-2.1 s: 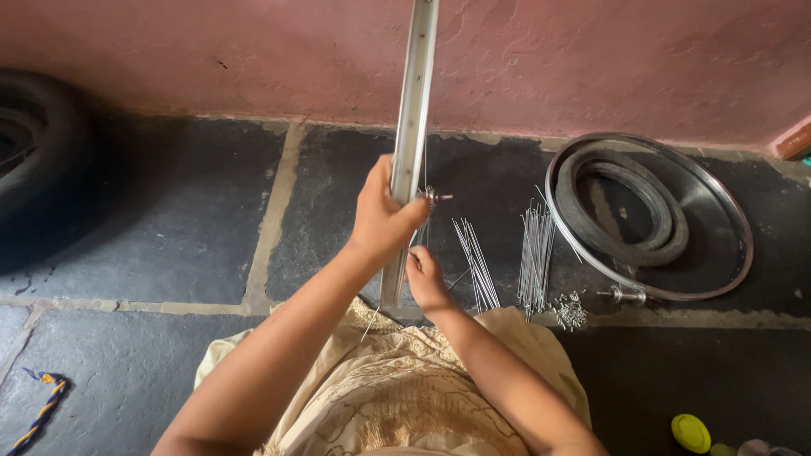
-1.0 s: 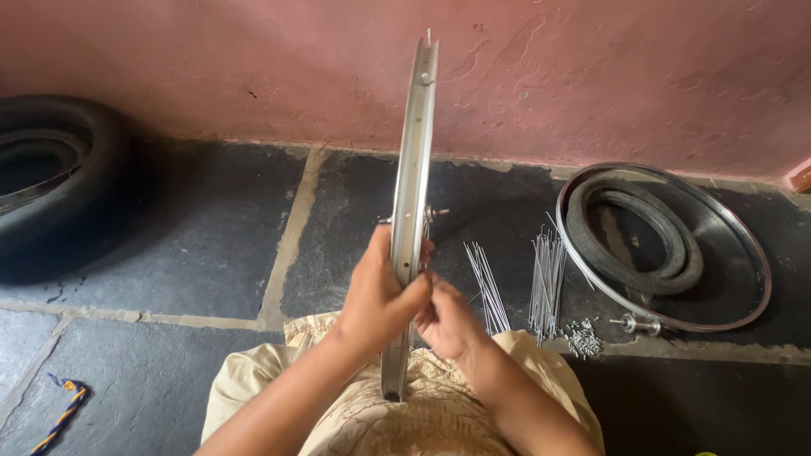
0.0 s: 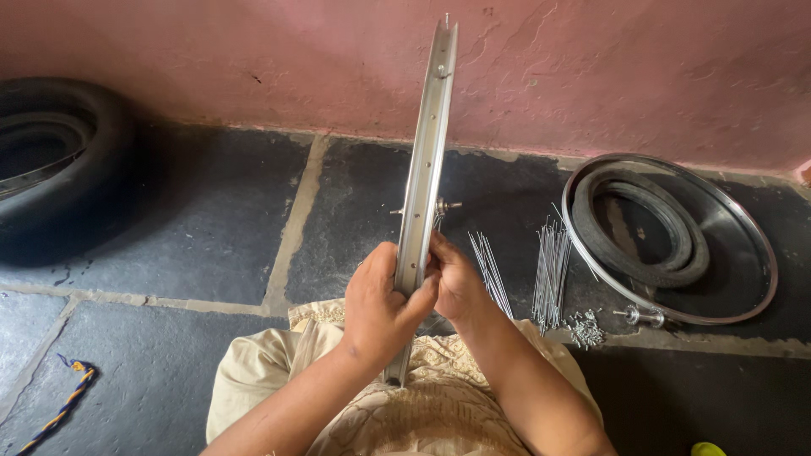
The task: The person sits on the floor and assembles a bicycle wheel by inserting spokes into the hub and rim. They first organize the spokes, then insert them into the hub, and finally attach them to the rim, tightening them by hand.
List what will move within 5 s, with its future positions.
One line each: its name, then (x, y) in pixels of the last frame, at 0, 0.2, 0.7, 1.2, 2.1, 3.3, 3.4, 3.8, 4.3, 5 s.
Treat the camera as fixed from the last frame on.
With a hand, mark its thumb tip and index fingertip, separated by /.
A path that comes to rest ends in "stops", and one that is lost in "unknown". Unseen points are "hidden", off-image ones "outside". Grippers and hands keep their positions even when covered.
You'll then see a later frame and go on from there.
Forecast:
silver bicycle rim with hub and spokes: (422, 190) (423, 190) (409, 197) (375, 205) (394, 195) (399, 189) (401, 188) (433, 208) (420, 211) (420, 205)
left hand: (432, 279)/(410, 267) (432, 279)/(412, 267) (406, 317)/(412, 278) (384, 330)/(384, 292) (394, 333)/(396, 297) (420, 289)/(410, 275) (422, 282)/(412, 268) (454, 284)/(442, 260) (445, 300)/(432, 283) (446, 313)/(432, 297)
right hand: (433, 231)/(422, 234) (429, 235)/(417, 237) (434, 276)/(430, 275) (565, 297)/(574, 297) (585, 308)/(585, 320) (402, 307)/(400, 302) (404, 301)/(399, 295) (434, 292)/(440, 288) (431, 316)/(436, 317) (419, 324)/(425, 322)

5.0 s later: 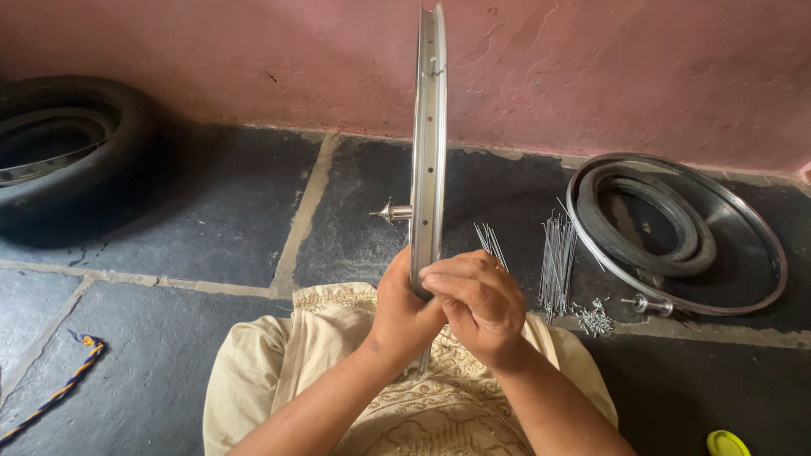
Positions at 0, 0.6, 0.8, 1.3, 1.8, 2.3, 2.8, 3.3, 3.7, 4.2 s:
silver bicycle rim with hub and spokes: (428, 177) (432, 178) (428, 179) (428, 185) (428, 184) (428, 189) (380, 191) (387, 189) (427, 165) (441, 162)
small metal spoke nipple: (422, 276) (429, 287) (427, 289) (421, 293) (424, 293) (418, 298) hidden hidden hidden hidden
left hand: (453, 283)/(440, 269) (454, 289)/(441, 274) (443, 297)/(440, 274) (444, 295)/(441, 273) (441, 300)/(441, 275) (439, 300)/(436, 282) (400, 307)/(399, 282) (405, 314)/(407, 287) (429, 256)/(425, 221) (434, 276)/(431, 253)
right hand: (427, 285)/(433, 279) (425, 290)/(443, 276) (422, 301)/(453, 275) (426, 298)/(455, 269) (421, 307)/(448, 270) (416, 300)/(445, 273) (435, 232)/(443, 235) (413, 225)/(422, 238) (420, 252)/(424, 245) (405, 275)/(400, 261)

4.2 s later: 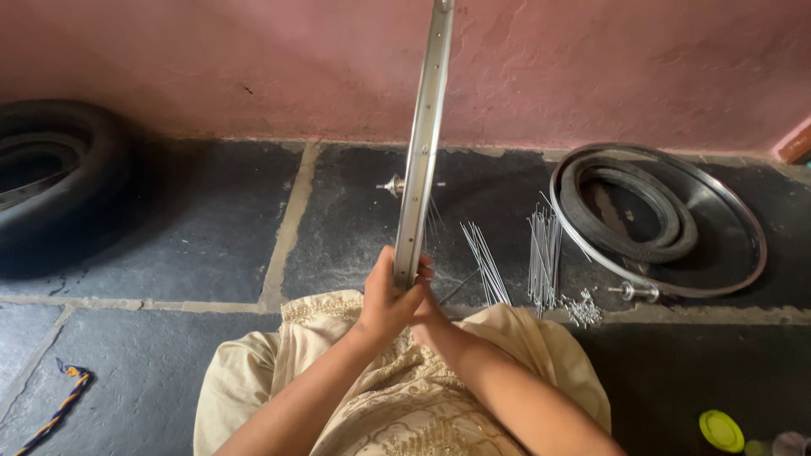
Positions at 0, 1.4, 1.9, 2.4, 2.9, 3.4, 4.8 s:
silver bicycle rim with hub and spokes: (421, 165) (413, 182) (426, 183) (431, 183) (429, 184) (421, 198) (353, 193)
left hand: (423, 279)/(418, 257) (450, 278)/(419, 270) (457, 282)/(425, 277) (456, 283)/(427, 281) (451, 290)/(427, 281) (432, 312)/(430, 261) (374, 303)/(377, 261)
right hand: (395, 279)/(389, 266) (431, 240)/(412, 239) (426, 283)/(415, 238) (446, 241)/(432, 238) (437, 251)/(422, 250) (427, 256)/(412, 256) (569, 287)/(572, 287)

